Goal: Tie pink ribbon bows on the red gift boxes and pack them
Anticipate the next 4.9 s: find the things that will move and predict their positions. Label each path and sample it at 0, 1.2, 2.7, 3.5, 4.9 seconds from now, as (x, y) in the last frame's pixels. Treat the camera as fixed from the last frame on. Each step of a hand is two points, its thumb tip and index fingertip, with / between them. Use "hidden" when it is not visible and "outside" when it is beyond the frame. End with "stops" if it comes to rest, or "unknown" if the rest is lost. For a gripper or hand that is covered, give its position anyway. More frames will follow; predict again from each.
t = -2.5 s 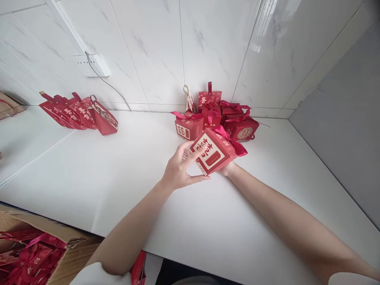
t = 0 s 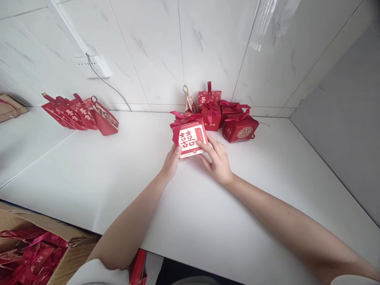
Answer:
red double-happiness gift box with pink bow: (190, 139) (193, 146) (187, 142) (185, 142) (174, 141)
left hand: (179, 144)/(185, 138) (179, 145)/(180, 135) (183, 149)/(195, 149) (193, 160)/(189, 139) (189, 150)/(170, 137)
right hand: (199, 157)/(199, 140) (199, 152)/(212, 130) (195, 163)/(204, 137) (209, 147)/(205, 132) (198, 157)/(196, 140)

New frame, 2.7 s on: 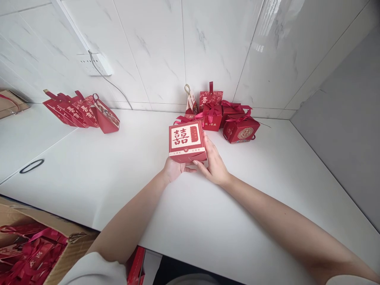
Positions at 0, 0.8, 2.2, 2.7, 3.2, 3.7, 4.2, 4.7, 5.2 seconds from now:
red double-happiness gift box with pink bow: (188, 142) (186, 141) (175, 140) (196, 142) (205, 140) (207, 141) (202, 146) (197, 150) (187, 151)
left hand: (183, 148)/(196, 149) (193, 160)/(190, 138) (190, 149)/(170, 136) (197, 162)/(183, 136) (196, 162)/(188, 137) (191, 159)/(190, 140) (190, 151)/(193, 141) (194, 152)/(189, 136) (167, 135)/(172, 140)
right hand: (195, 162)/(205, 137) (210, 147)/(206, 132) (198, 157)/(197, 139) (208, 146)/(209, 131) (220, 139)/(214, 128) (221, 140)/(215, 133) (215, 144)/(212, 134) (208, 151)/(213, 133) (207, 144)/(200, 151)

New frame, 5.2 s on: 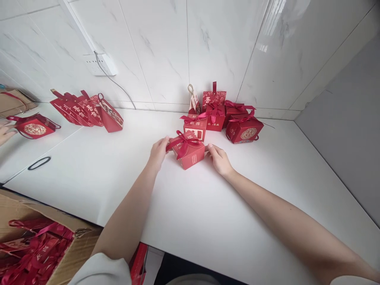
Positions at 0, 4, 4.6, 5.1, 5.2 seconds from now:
red gift box with gold medallion and cord handle: (245, 130) (245, 130) (248, 130) (221, 161) (221, 162)
left hand: (170, 134)/(175, 140) (86, 167)/(49, 140) (195, 154)/(194, 143) (191, 149)/(194, 144) (195, 152)/(200, 146)
right hand: (210, 143)/(203, 150) (219, 138)/(218, 133) (243, 134)/(267, 113) (244, 138)/(237, 131) (240, 144)/(231, 138)

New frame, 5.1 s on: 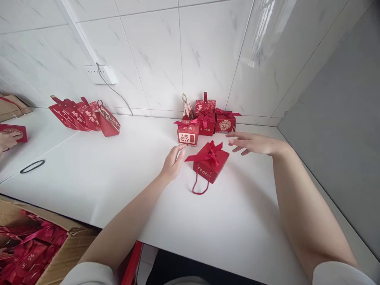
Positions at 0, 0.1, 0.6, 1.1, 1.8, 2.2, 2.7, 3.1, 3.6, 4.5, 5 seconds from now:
red gift box with gold medallion and cord handle: (211, 162) (211, 163) (209, 164) (202, 168) (196, 170) (195, 167) (195, 167) (194, 167) (194, 167) (195, 171) (193, 174)
left hand: (184, 151)/(187, 147) (187, 153)/(192, 148) (200, 168)/(201, 177) (190, 158)/(193, 150) (188, 156)/(187, 161) (180, 156)/(184, 157) (185, 155)/(184, 160) (185, 155)/(183, 158) (185, 154)/(183, 152) (185, 152)/(185, 157) (185, 160)/(182, 153)
right hand: (230, 141)/(225, 136) (225, 146)/(220, 141) (222, 164)/(223, 160) (217, 154)/(211, 156) (200, 159)/(198, 161) (200, 156)/(193, 157) (200, 156)/(198, 159) (199, 156)/(198, 159) (194, 156)/(196, 161) (200, 155)/(204, 159) (199, 161)/(208, 165)

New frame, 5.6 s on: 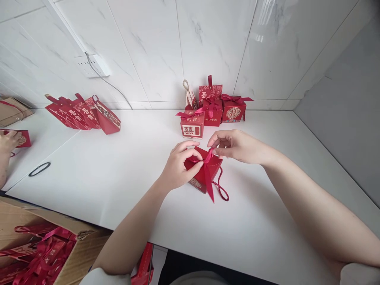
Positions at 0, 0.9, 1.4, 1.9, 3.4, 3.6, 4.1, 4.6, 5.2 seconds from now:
left hand: (201, 162)/(203, 162) (201, 161)/(202, 162) (201, 157)/(202, 158) (202, 157)/(203, 158) (186, 157)/(182, 154) (186, 154)/(183, 156) (188, 151)/(188, 152) (187, 152)/(181, 160) (193, 158)/(194, 161)
right hand: (214, 152)/(211, 151) (213, 159)/(211, 158) (210, 145)/(215, 151) (210, 149)/(206, 149) (209, 142)/(210, 145) (203, 151)/(201, 155) (202, 156)/(198, 157) (203, 157)/(200, 160) (202, 157)/(200, 160)

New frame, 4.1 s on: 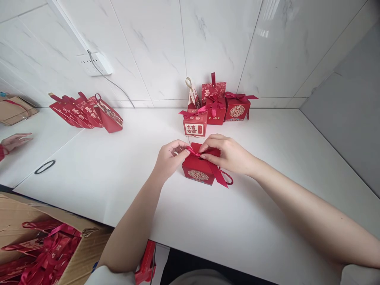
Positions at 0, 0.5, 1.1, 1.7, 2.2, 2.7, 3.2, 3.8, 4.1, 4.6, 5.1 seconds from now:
left hand: (191, 150)/(191, 151) (190, 151)/(184, 159) (196, 157)/(197, 160) (194, 150)/(187, 153) (191, 156)/(191, 150) (190, 151)/(185, 149) (192, 149)/(189, 149) (191, 150)/(180, 162) (197, 165)/(189, 167) (192, 149)/(184, 152) (194, 153)/(185, 153)
right hand: (205, 155)/(201, 156) (206, 156)/(203, 159) (205, 156)/(203, 159) (206, 155)/(202, 157) (211, 155)/(204, 156) (213, 150)/(205, 154) (203, 158)/(205, 157) (205, 154)/(205, 158) stops

